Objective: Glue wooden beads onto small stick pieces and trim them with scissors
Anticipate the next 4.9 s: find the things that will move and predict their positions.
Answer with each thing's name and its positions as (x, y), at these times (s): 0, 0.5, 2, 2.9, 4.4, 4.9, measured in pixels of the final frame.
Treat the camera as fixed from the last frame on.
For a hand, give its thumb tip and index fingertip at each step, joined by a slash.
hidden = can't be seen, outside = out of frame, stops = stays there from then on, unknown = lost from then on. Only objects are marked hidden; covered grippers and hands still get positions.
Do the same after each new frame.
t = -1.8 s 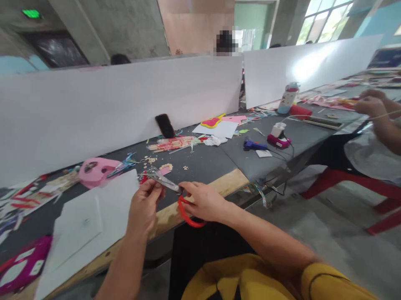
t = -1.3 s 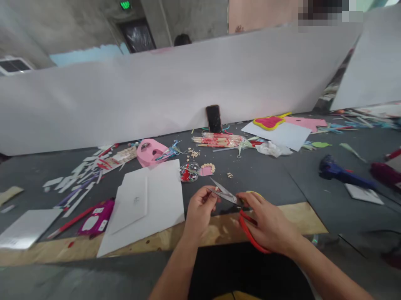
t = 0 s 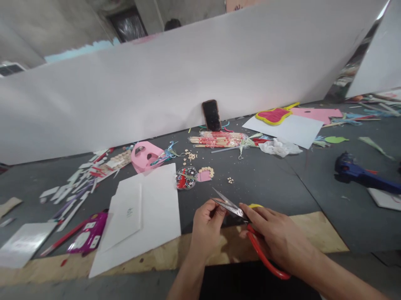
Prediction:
right hand: (249, 226)/(239, 206) (252, 235)/(242, 203) (245, 225)/(238, 201) (244, 227)/(239, 200) (243, 222)/(242, 207) (242, 231)/(239, 203)

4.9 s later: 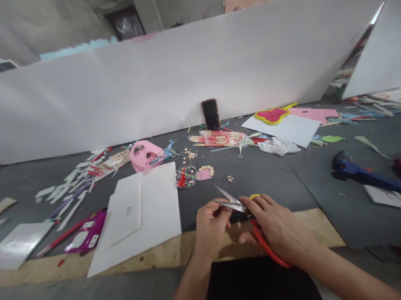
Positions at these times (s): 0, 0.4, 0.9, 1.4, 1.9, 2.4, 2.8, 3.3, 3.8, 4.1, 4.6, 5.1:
right hand: (243, 227)/(239, 200) (244, 218)/(246, 211) (241, 233)/(240, 199) (241, 225)/(239, 199) (242, 214)/(241, 199) (246, 213)/(249, 204) (245, 219)/(248, 204) (244, 216)/(248, 205) (241, 211)/(250, 206) (243, 218)/(248, 202) (241, 212)/(252, 210) (242, 218)/(249, 203)

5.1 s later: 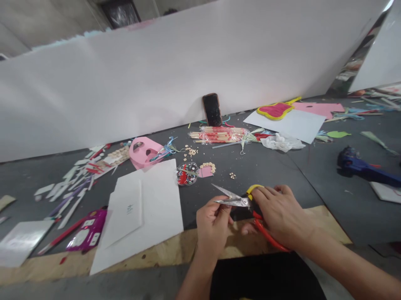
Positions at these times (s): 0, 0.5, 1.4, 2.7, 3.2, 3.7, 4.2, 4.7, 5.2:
scissors with red and yellow handles: (251, 205) (253, 207) (258, 201) (256, 207) (255, 205) (255, 207) (255, 202) (254, 206) (256, 206)
small wooden stick piece: (224, 204) (226, 202) (223, 194) (227, 200) (228, 205) (230, 204) (226, 201) (228, 202) (229, 196)
right hand: (246, 216)/(253, 201) (246, 208)/(256, 207) (252, 212)/(260, 201) (248, 209)/(262, 210) (247, 219)/(257, 203) (246, 209)/(259, 209) (247, 215)/(256, 199) (246, 207)/(257, 205) (245, 208)/(259, 209)

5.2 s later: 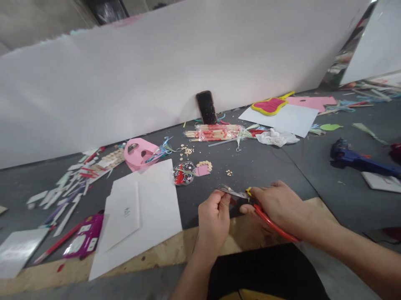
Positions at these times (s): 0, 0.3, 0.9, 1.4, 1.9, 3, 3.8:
scissors with red and yellow handles: (253, 202) (249, 199) (253, 202) (252, 199) (253, 204) (255, 197) (260, 191)
small wooden stick piece: (225, 193) (224, 198) (230, 197) (228, 192) (225, 204) (229, 188) (232, 179)
left hand: (227, 194)/(233, 199) (227, 195)/(234, 201) (229, 197)/(235, 202) (229, 191)/(235, 196) (230, 201)/(237, 208) (234, 189)/(239, 199) (235, 182)/(239, 193)
right hand: (242, 204)/(256, 204) (243, 210)/(252, 196) (241, 203)/(255, 204) (240, 200)/(259, 207) (245, 218)/(256, 203) (243, 198)/(258, 200) (243, 187)/(262, 214)

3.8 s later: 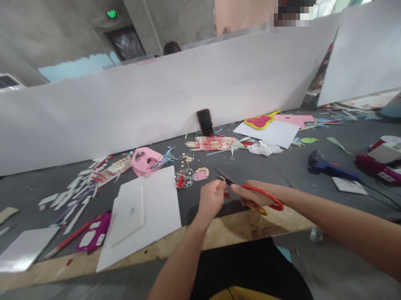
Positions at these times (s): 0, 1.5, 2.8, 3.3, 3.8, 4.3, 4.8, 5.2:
scissors with red and yellow handles: (244, 188) (239, 190) (252, 190) (264, 181) stops
left hand: (226, 183)/(229, 192) (239, 199)/(243, 210) (218, 178)/(221, 186) (233, 192)/(233, 198) (211, 176)/(214, 183) (201, 173)/(204, 175) stops
right hand: (230, 184)/(247, 208) (237, 194)/(248, 189) (259, 183)/(261, 186) (270, 180)/(269, 177) (263, 184)/(258, 182) (228, 178)/(227, 178) (226, 175)/(224, 176) (230, 170)/(225, 171)

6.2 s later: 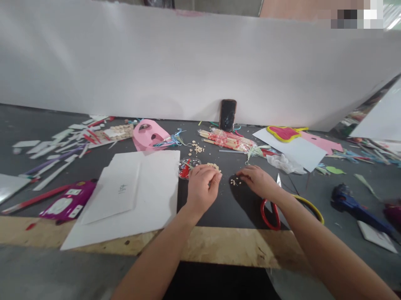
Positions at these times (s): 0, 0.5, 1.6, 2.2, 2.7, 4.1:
blue hot glue gun: (358, 208) (358, 208) (358, 208) (358, 208) (353, 209) (323, 225)
left hand: (219, 173)/(221, 176) (220, 174)/(221, 176) (223, 176)/(224, 176) (212, 194)/(210, 191) (187, 201)/(188, 199) (217, 213)/(222, 209)
right hand: (242, 176)/(236, 176) (241, 178)/(237, 180) (281, 201)/(274, 195) outside (357, 215)/(360, 211) (318, 241)/(302, 236)

